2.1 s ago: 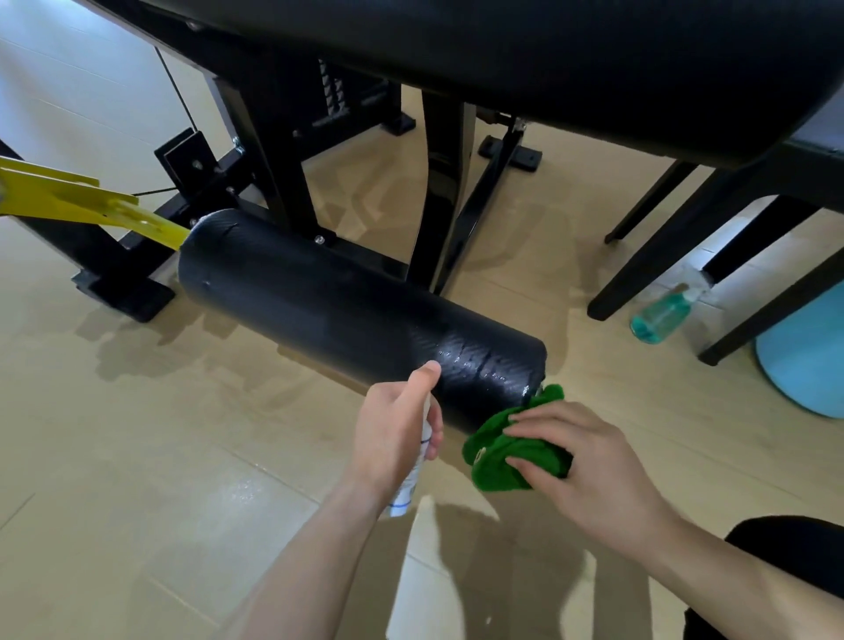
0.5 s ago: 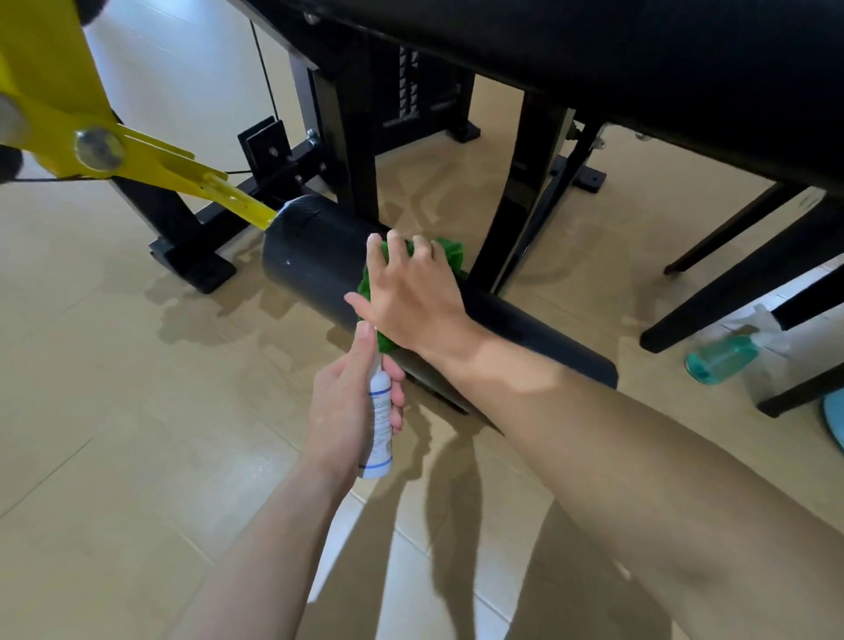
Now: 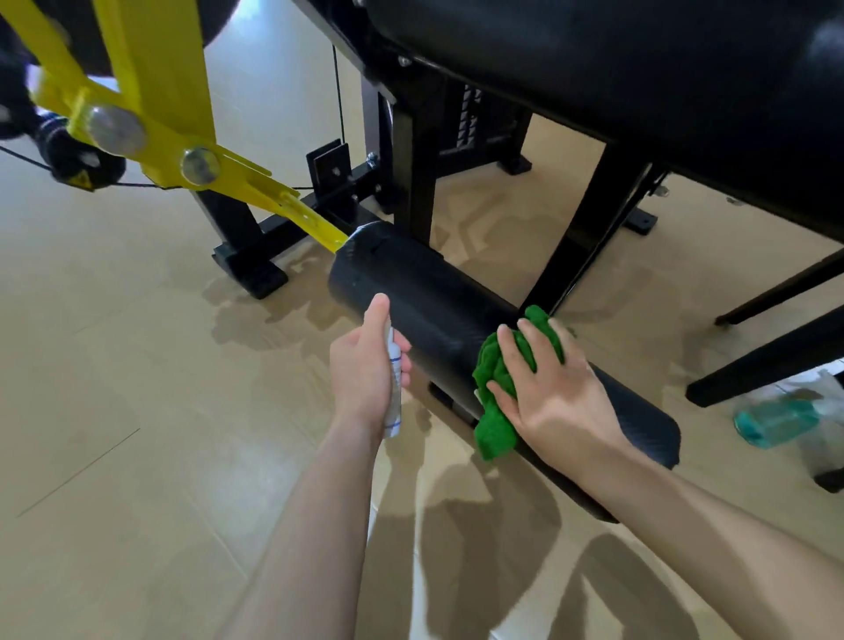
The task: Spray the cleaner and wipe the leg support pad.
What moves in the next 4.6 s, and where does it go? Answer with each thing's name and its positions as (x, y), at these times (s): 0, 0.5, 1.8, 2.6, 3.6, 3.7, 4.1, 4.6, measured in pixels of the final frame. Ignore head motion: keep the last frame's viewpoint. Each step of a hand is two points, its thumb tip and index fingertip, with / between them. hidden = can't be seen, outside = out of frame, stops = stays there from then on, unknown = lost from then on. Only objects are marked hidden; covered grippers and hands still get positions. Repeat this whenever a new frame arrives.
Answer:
small white spray bottle: (393, 380) (364, 353) (326, 359) (437, 389) (577, 525) (586, 528) (536, 494) (472, 470)
green cleaning cloth: (509, 373) (421, 306) (360, 264) (502, 401) (820, 435) (811, 449) (574, 405) (588, 413)
left hand: (384, 295)/(408, 350) (376, 273)/(385, 333) (311, 287)/(337, 335) (460, 341)/(450, 312) (624, 435)/(605, 513) (629, 444)/(610, 518) (566, 398)/(549, 478) (490, 381)/(487, 456)
right hand: (498, 377)/(514, 334) (423, 324)/(430, 279) (356, 296)/(345, 250) (529, 438)/(502, 400) (843, 420)/outside (822, 432)/(824, 397) (565, 389)/(572, 353) (567, 415)/(597, 373)

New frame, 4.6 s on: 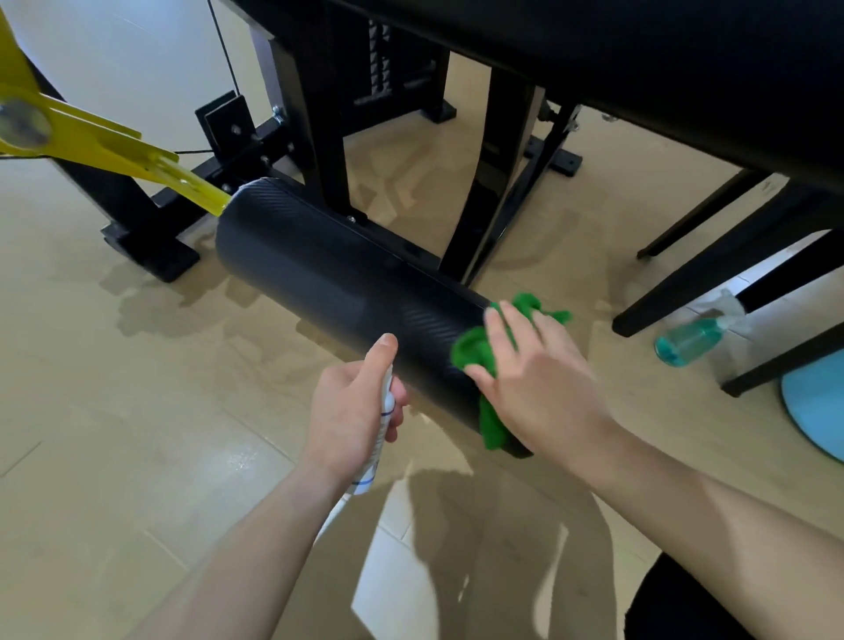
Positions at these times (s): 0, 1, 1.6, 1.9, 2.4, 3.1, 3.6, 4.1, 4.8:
small white spray bottle: (378, 430) (353, 387) (297, 367) (273, 371) (239, 334) (212, 310) (213, 325) (313, 390) (394, 378)
green cleaning cloth: (497, 356) (505, 360) (312, 244) (392, 304) (339, 272) (267, 228) (293, 249) (409, 315) (529, 416)
left hand: (388, 337)/(395, 413) (358, 296)/(379, 368) (277, 275)/(316, 338) (255, 279)/(290, 339) (226, 248)/(257, 308) (189, 222)/(226, 283) (186, 238)/(229, 295) (312, 310)/(317, 312) (420, 348)/(418, 344)
right hand: (475, 362)/(506, 316) (506, 362)/(520, 316) (291, 229)/(315, 193) (382, 310)/(397, 268) (347, 317)/(339, 258) (237, 220)/(255, 190) (283, 254)/(290, 203) (423, 353)/(405, 301) (513, 474)/(515, 420)

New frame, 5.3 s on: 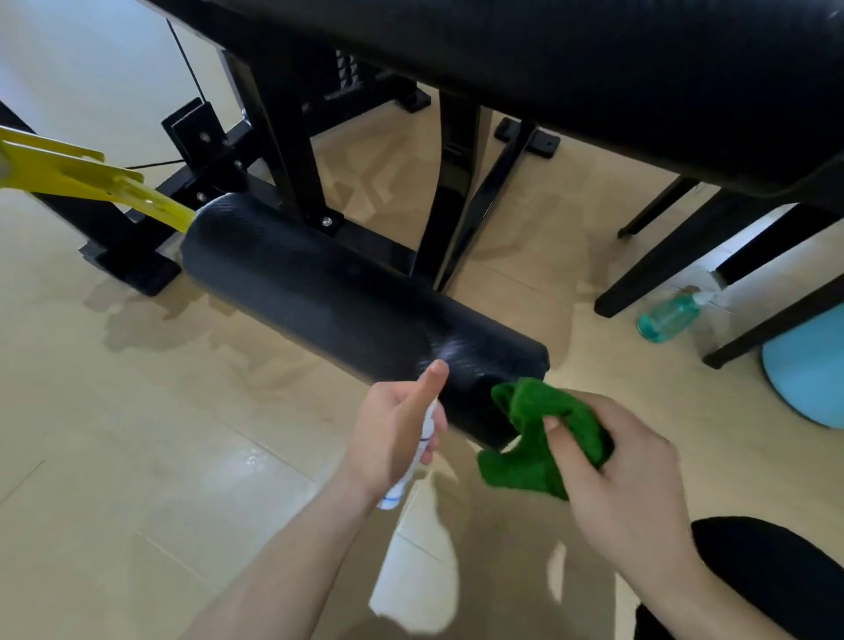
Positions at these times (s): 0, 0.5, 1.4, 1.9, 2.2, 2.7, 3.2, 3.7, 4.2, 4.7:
small white spray bottle: (418, 451) (421, 473) (335, 412) (331, 407) (318, 401) (276, 388) (237, 361) (207, 320) (170, 347) (177, 372)
green cleaning cloth: (541, 435) (563, 370) (349, 277) (489, 370) (432, 360) (328, 300) (250, 258) (383, 329) (226, 253) (265, 283)
left hand: (442, 363)/(436, 434) (448, 386)/(444, 455) (318, 323)/(355, 385) (323, 323)/(348, 387) (305, 321)/(328, 377) (241, 309)/(285, 357) (206, 283)/(250, 333) (184, 237)/(222, 289) (132, 256)/(183, 312) (149, 285)/(188, 338)
right hand: (552, 418)/(543, 402) (587, 361)/(577, 326) (325, 314)/(344, 259) (493, 400)/(496, 331) (416, 377)/(432, 318) (325, 316)/(337, 259) (250, 273)/(260, 219) (389, 344)/(389, 292) (190, 245)/(205, 197) (256, 286)/(263, 225)

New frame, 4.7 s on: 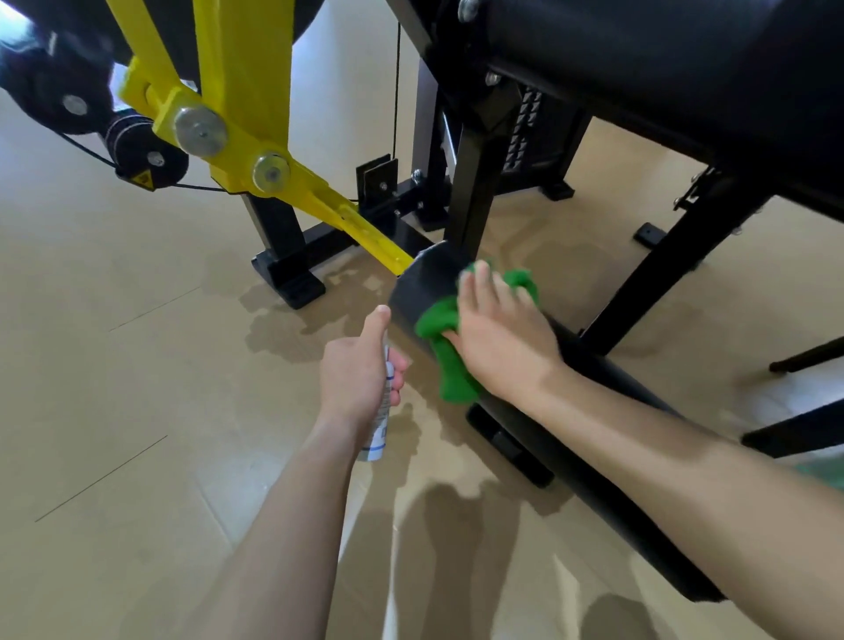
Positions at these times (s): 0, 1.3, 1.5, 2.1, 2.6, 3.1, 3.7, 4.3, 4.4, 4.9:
small white spray bottle: (384, 400) (558, 525) (598, 591) (701, 590) (631, 585) (645, 633) (541, 533) (477, 516) (475, 506) (448, 498)
green cleaning cloth: (462, 331) (790, 599) (780, 618) outside (740, 579) (819, 580) (669, 448) (501, 315) (517, 331) (600, 386)
left hand: (384, 309)/(403, 368) (603, 490)/(567, 496) (619, 485)/(609, 573) (726, 470)/(723, 562) (643, 467)/(660, 557) (673, 525)/(677, 618) (546, 423)/(566, 503) (462, 401)/(499, 477) (460, 396)/(496, 472) (444, 392)/(468, 458)
right hand: (454, 332)/(476, 277) (803, 587)/(785, 535) (785, 612)/(763, 555) outside outside/(709, 575) (811, 598)/(835, 520) (609, 499)/(613, 418) (484, 355)/(469, 319) (516, 375)/(499, 328) (604, 435)/(587, 369)

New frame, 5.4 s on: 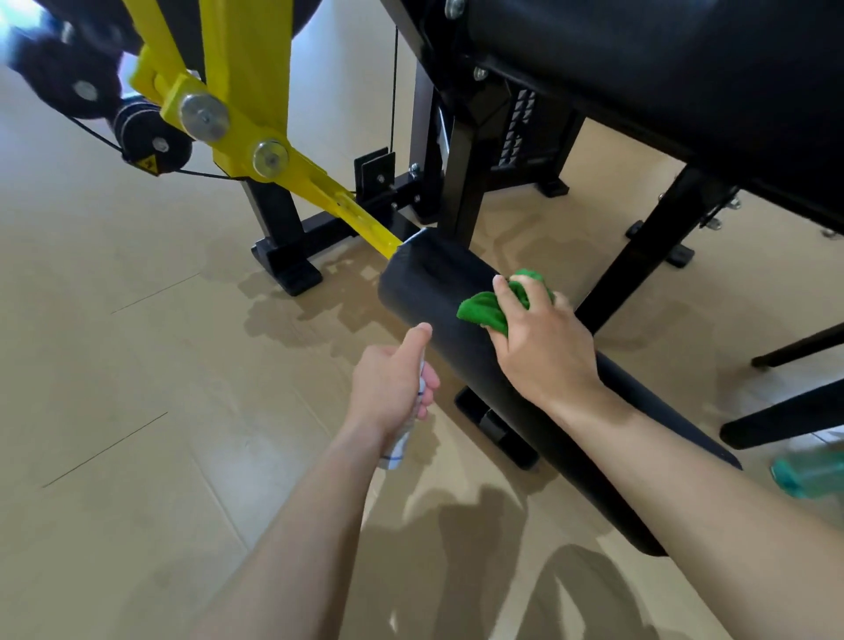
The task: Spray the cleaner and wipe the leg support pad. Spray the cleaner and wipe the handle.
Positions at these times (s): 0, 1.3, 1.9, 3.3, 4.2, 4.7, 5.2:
small white spray bottle: (410, 412) (364, 392) (491, 457) hidden hidden hidden hidden
green cleaning cloth: (502, 302) (399, 246) (630, 448) hidden hidden hidden hidden
left hand: (423, 324)/(435, 384) (366, 304)/(382, 359) (519, 369)/(518, 435) unknown
right hand: (492, 327)/(503, 279) (399, 269)/(394, 226) (641, 493)/(615, 434) unknown

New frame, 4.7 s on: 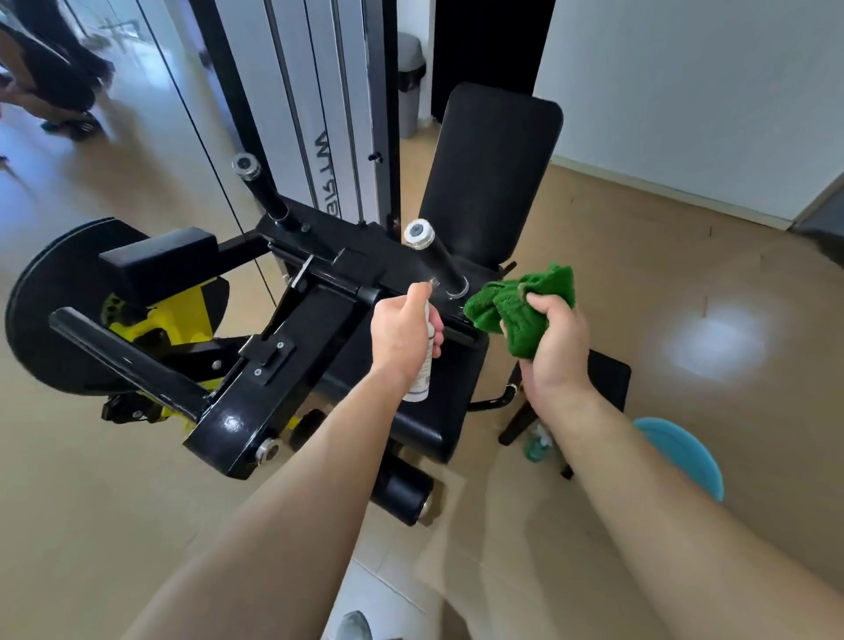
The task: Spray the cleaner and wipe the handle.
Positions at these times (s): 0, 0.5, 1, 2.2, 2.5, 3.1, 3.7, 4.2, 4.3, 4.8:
small white spray bottle: (425, 352) (349, 313) (369, 290) (324, 276) (325, 277) (329, 287) (333, 279) (238, 252) (222, 248) (200, 236)
green cleaning cloth: (520, 307) (410, 250) (409, 249) (441, 271) (415, 242) (437, 289) (424, 247) (302, 194) (305, 213) (296, 225)
left hand: (425, 290)/(436, 331) (352, 248)/(365, 303) (363, 227)/(379, 279) (341, 213)/(343, 263) (341, 214)/(344, 265) (343, 222)/(347, 274) (343, 215)/(349, 262) (240, 196)/(250, 239) (222, 201)/(233, 240) (212, 189)/(217, 229)
right hand: (525, 295)/(522, 285) (391, 251)/(442, 199) (393, 249)/(415, 219) (455, 280)/(448, 263) (431, 247)/(417, 223) (474, 250)/(466, 266) (448, 209)/(437, 237) (329, 149)/(310, 177) (337, 176)/(320, 190) (325, 197)/(312, 202)

